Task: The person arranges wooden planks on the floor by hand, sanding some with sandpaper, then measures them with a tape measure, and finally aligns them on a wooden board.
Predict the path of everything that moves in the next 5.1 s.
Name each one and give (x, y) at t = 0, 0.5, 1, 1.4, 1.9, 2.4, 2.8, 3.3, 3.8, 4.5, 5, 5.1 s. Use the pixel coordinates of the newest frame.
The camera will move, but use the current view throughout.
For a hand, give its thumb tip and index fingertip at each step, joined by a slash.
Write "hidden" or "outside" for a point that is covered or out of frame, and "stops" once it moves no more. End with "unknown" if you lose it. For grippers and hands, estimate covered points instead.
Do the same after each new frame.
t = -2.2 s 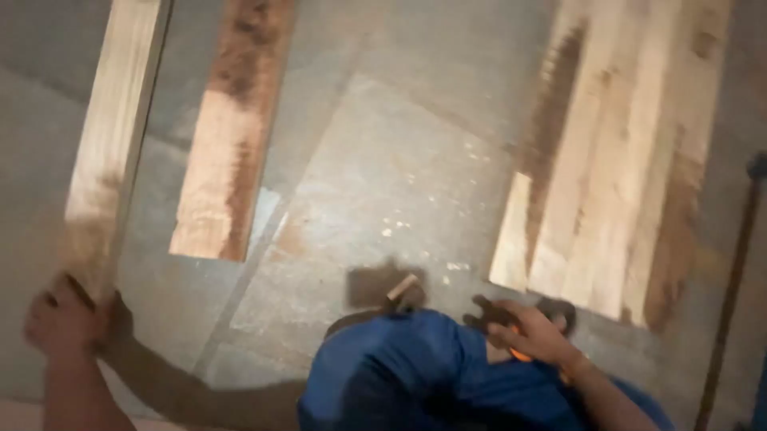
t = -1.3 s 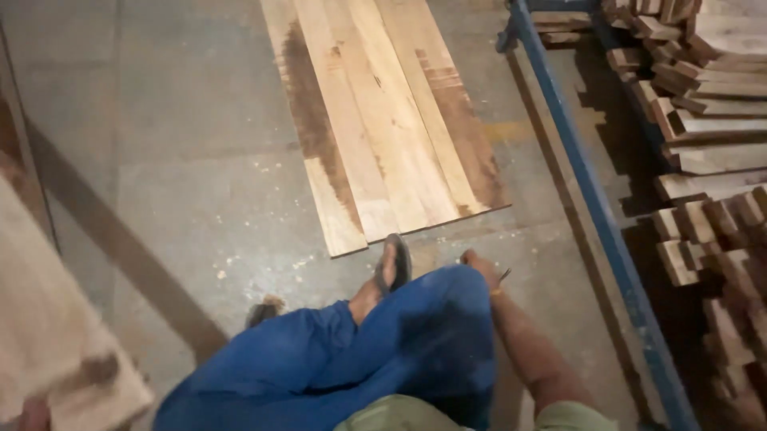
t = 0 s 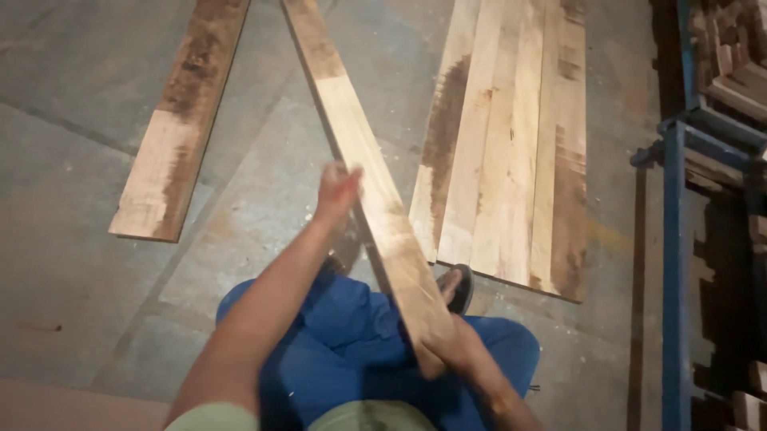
narrow pale plank with brown ends: (357, 150) (352, 218) (435, 213) (417, 178) (385, 153) (377, 161) (375, 158) (372, 160) (370, 158) (370, 158) (368, 141) (366, 136)
left hand: (361, 172)/(349, 172) (335, 197)/(337, 186) (418, 227)/(414, 213) (399, 254)/(403, 238) (369, 232)/(354, 205) (368, 221)/(354, 195) (367, 230)/(354, 204) (370, 269)/(360, 226) (367, 267)/(360, 225) (367, 264)/(363, 216) (365, 267)/(358, 220) (363, 264)/(355, 218)
right hand: (426, 338)/(426, 319) outside outside (402, 327)/(394, 319) (367, 260)/(366, 257) (357, 274)/(362, 270) (361, 267)/(364, 260) (365, 269)/(367, 264) (395, 235)/(418, 220) (382, 248)/(400, 226) (382, 255)/(396, 229) (381, 258)/(392, 234)

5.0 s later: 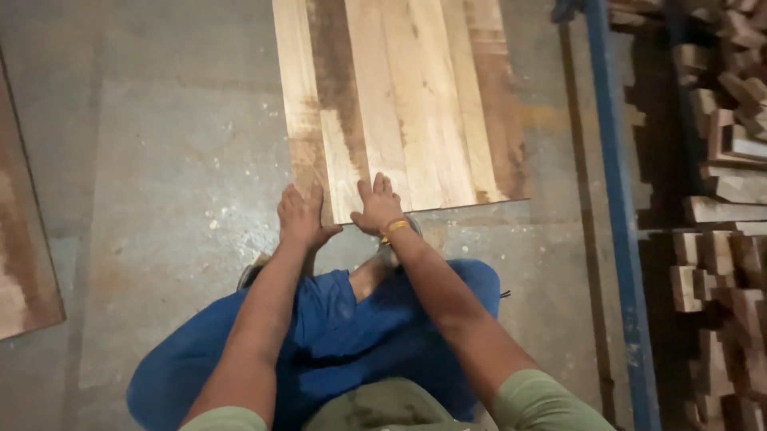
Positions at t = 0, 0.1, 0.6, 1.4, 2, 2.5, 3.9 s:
narrow pale plank with brown ends: (298, 90) (293, 87) (303, 61) stops
wide reddish plank with dark stain: (19, 227) (19, 227) (19, 227) outside hidden (183, 274) (295, 213)
left hand: (339, 232)/(317, 184) (336, 230)/(313, 183) (160, 186)/(136, 169) (132, 266)/(40, 246) (54, 327)/(144, 240) (261, 263)/(299, 248) (300, 236)/(294, 219)
right hand: (354, 215)/(363, 182) (353, 218)/(358, 189) (356, 223)/(360, 195) (343, 240)/(360, 199) (322, 235)/(324, 214) (329, 248)/(314, 236) (358, 276)/(345, 290)

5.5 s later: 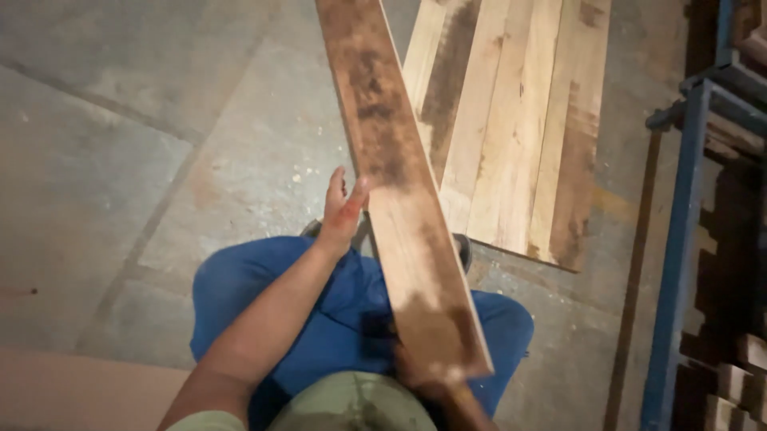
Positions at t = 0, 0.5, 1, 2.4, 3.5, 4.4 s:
wide reddish plank with dark stain: (395, 174) (422, 203) (412, 226) (475, 220) (375, 181) (329, 178)
left hand: (367, 178)/(343, 163) (389, 160)/(409, 156) (394, 200)/(395, 187) (480, 200)/(463, 158) (350, 227)/(376, 226) (323, 223)/(371, 224)

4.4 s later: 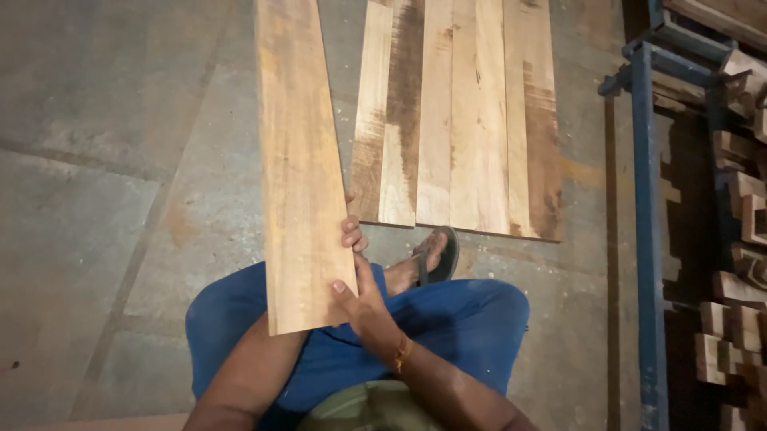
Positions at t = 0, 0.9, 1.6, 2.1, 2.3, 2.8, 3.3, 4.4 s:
wide reddish plank with dark stain: (301, 156) (341, 137) (338, 161) (344, 159) (334, 138) (307, 85) (304, 63) (318, 71)
left hand: (303, 202)/(351, 195) (362, 216)/(354, 214) (353, 215)/(341, 213) (366, 219)/(328, 202) (365, 214)/(336, 197) (347, 164)/(320, 143) (319, 119)/(285, 97) (322, 133)/(291, 113)
right hand: (336, 281)/(343, 251) (387, 268)/(382, 243) (379, 262)/(375, 255) (377, 275)/(377, 262) (381, 280)/(387, 267) (349, 221)/(349, 208) (320, 174)/(321, 175) (323, 204)/(319, 204)

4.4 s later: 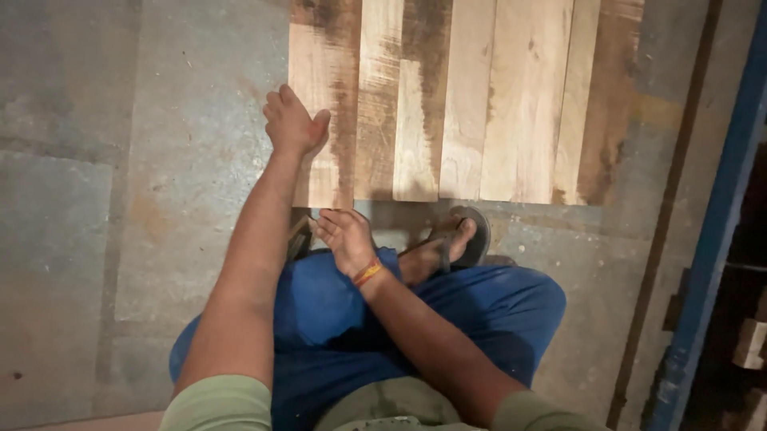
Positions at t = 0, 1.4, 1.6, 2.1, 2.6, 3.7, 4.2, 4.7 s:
wide reddish plank with dark stain: (324, 84) (322, 166) (316, 160) (336, 160) stops
orange tape measure: hidden hidden hidden hidden hidden hidden (509, 235) (492, 228)
left hand: (327, 117)/(285, 89) (351, 216)/(305, 158) (344, 209)/(306, 157) (348, 213)/(312, 158) (347, 211)/(312, 154) (378, 227)/(372, 199) (375, 217)/(361, 204) (394, 222)/(376, 219)
right hand: (334, 212)/(329, 211) (336, 258)/(334, 242) (335, 259)/(334, 244) (335, 263)/(334, 245) (334, 265)/(333, 247) (362, 297)/(358, 266) (509, 235)/(528, 224) (500, 227)/(501, 221)

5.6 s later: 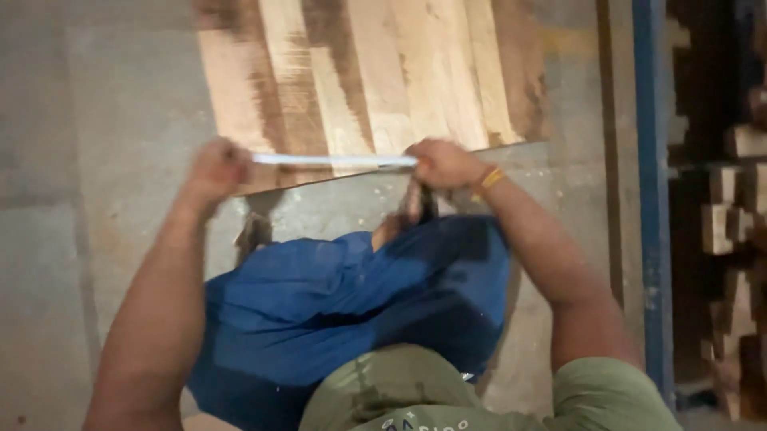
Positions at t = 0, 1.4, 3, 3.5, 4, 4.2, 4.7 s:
orange tape measure: (416, 162) (541, 69) (491, 160) (487, 155) (483, 151) (481, 149) (366, 174)
thick pale plank: hidden hidden outside outside outside outside (117, 99)
left hand: (247, 159)/(241, 169) (336, 241)/(330, 238) (57, 341)/(30, 366) (84, 342)/outside (130, 299)/(85, 316) (22, 305)/(67, 288) (162, 188)/(211, 151)
right hand: (422, 168)/(410, 156) (544, 67)/(544, 68) (479, 157)/(490, 146) (488, 191)/(491, 187) (495, 171)/(489, 172) (513, 135)/(504, 137) (349, 195)/(340, 169)

